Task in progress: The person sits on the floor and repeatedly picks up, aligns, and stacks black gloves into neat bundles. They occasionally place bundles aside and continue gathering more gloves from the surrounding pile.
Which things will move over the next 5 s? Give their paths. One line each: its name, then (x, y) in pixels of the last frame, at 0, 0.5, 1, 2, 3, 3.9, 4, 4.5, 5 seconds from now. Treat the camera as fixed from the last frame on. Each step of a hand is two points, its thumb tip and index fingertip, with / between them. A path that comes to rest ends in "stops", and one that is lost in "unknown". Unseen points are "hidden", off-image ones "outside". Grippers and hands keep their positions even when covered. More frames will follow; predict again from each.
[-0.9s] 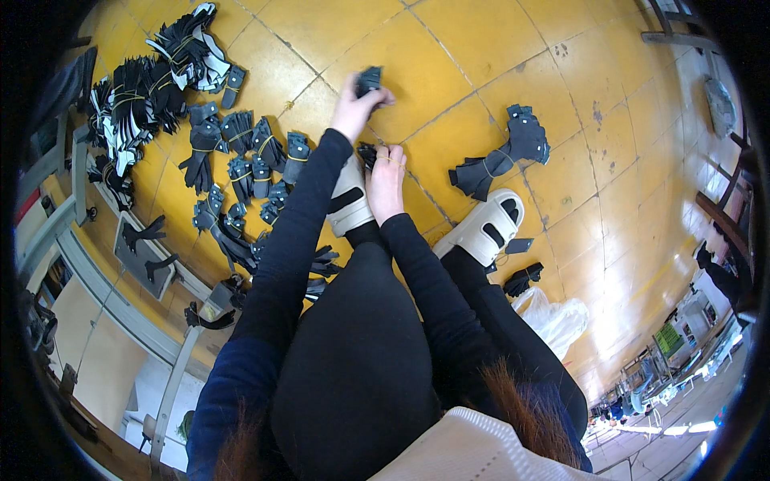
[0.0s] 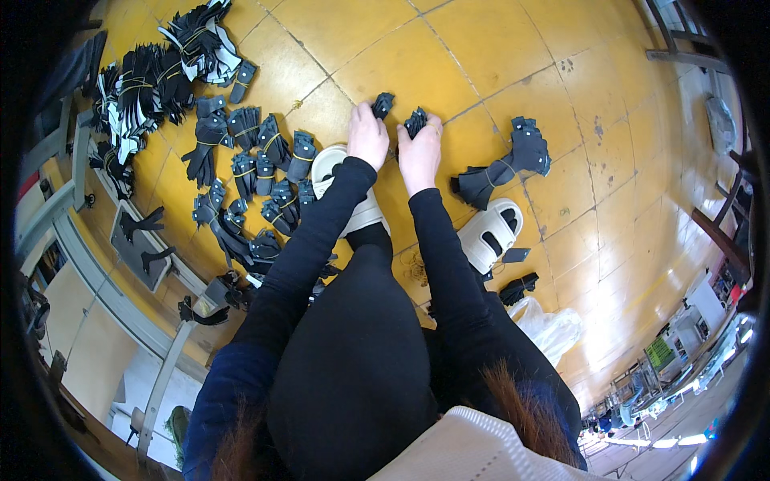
small stack of black pieces: (381, 106) (407, 114) (417, 121) (351, 80) (401, 138) (474, 162) stops
left hand: (378, 118)/(372, 104) (393, 132)/(393, 100) (402, 134)/(408, 103) (339, 90)/(351, 80) (401, 152)/(382, 124) (398, 211)/(395, 204) (400, 208)/(397, 201) (392, 193)/(391, 184) (267, 321)/(251, 310)
right hand: (402, 126)/(425, 119) (427, 116)/(436, 109) (421, 134)/(432, 105) (359, 102)/(404, 52) (394, 136)/(399, 114) (543, 242)/(539, 223) (547, 263)/(544, 244) (402, 240)/(393, 226) (373, 233)/(367, 217)

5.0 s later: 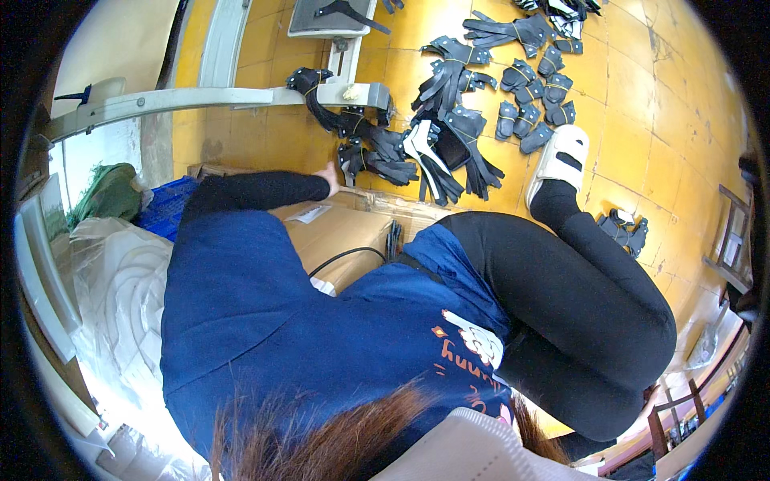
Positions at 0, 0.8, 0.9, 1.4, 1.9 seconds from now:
left hand: (342, 180)/(336, 157) (357, 179)/(327, 149) (364, 179)/(340, 147) (426, 179)/(427, 135) (513, 258)/(532, 251)
right hand: (544, 203)/(545, 190) (556, 206)/(559, 197) (557, 205)/(560, 196) (556, 197)/(559, 189) (566, 201)/(571, 195)

